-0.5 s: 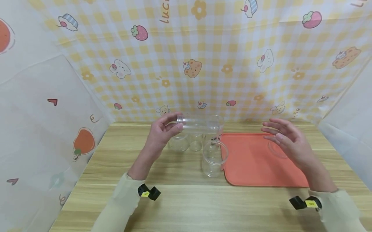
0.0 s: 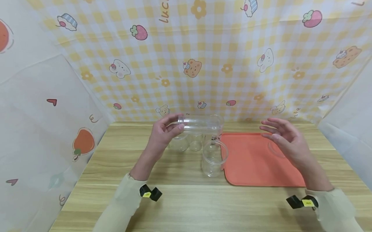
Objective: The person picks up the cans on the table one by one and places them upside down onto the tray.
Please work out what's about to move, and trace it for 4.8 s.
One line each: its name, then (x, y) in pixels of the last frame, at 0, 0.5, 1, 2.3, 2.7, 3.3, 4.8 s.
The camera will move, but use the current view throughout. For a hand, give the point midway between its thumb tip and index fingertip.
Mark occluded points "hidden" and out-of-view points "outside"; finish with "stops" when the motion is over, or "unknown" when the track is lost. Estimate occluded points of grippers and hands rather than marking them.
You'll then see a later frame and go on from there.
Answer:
slim tall clear plastic can: (200, 124) (201, 123) (201, 124) (202, 125) (202, 125) (205, 126) (213, 128)
left hand: (181, 122) (183, 121) (183, 122) (184, 123) (185, 123) (187, 123) (195, 125)
right hand: (269, 128) (267, 128) (265, 127) (259, 127) unknown

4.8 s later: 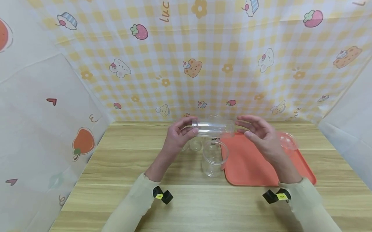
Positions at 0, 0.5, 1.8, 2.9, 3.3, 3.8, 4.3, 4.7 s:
slim tall clear plastic can: (214, 128) (216, 128) (219, 129) (230, 126) (236, 125) (240, 125) (245, 127) (248, 128)
left hand: (195, 125) (197, 125) (201, 126) (211, 141) (214, 146) (218, 150) stops
right hand: (242, 125) (239, 125) (231, 129) (243, 124) (249, 125) (253, 125) (257, 127) (260, 129)

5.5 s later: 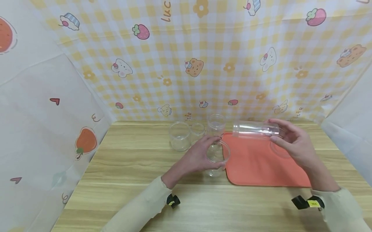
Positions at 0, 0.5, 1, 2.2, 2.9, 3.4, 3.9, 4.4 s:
slim tall clear plastic can: (256, 130) (260, 132) (263, 133) (272, 136) (276, 139) (277, 143) (281, 148) (286, 152)
right hand: (270, 131) (274, 133) (278, 134) (287, 137) (291, 140) (293, 142) (292, 144) (296, 147)

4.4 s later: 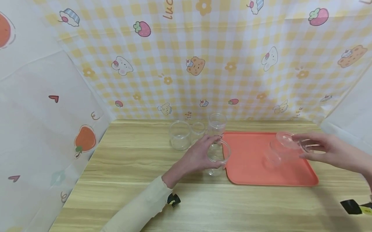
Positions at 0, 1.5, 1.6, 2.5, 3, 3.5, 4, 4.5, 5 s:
slim tall clear plastic can: (287, 152) (300, 159) stops
wide tall clear plastic can: (216, 157) (216, 157) (216, 157) (217, 157) (217, 156) (216, 153) (213, 149) (210, 142) (207, 137)
left hand: (221, 151) (222, 153) (222, 155) (221, 156) (222, 153) (222, 147) (215, 145) (210, 137) (205, 133)
right hand: (296, 147) (296, 155) (296, 155) (300, 149) (300, 146) (300, 145) (296, 145) (289, 142) (285, 140)

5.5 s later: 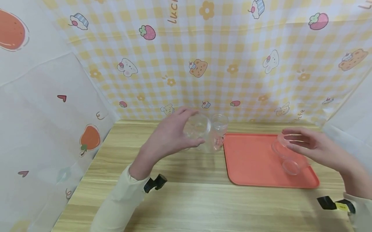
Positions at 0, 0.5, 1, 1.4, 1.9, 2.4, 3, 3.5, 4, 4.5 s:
wide tall clear plastic can: (205, 133) (204, 131) (206, 129) (213, 129) (217, 128) (220, 129) (225, 130) (228, 131) (229, 131) (231, 132)
left hand: (200, 127) (196, 123) (194, 119) (195, 121) (197, 122) (201, 124) (205, 125) (207, 125) (209, 126) (212, 127)
right hand: (285, 140) (284, 137) (282, 132) (279, 130) (276, 128) (270, 127) (266, 128) (263, 127) (261, 126) (258, 126)

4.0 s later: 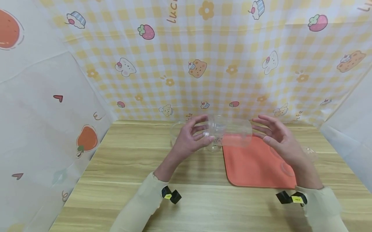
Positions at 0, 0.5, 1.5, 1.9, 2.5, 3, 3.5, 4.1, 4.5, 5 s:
wide tall clear plastic can: (229, 132) (231, 133) (233, 135) (235, 134) (235, 134) (236, 134) (239, 134) (247, 133) (251, 134) (252, 134)
left hand: (209, 127) (211, 128) (214, 130) (216, 130) (216, 130) (216, 130) (215, 132) (209, 131) (195, 126) (179, 127)
right hand: (260, 127) (258, 127) (253, 129) (250, 131) (245, 134) (246, 134) (248, 134) (258, 133) (262, 133) (263, 135)

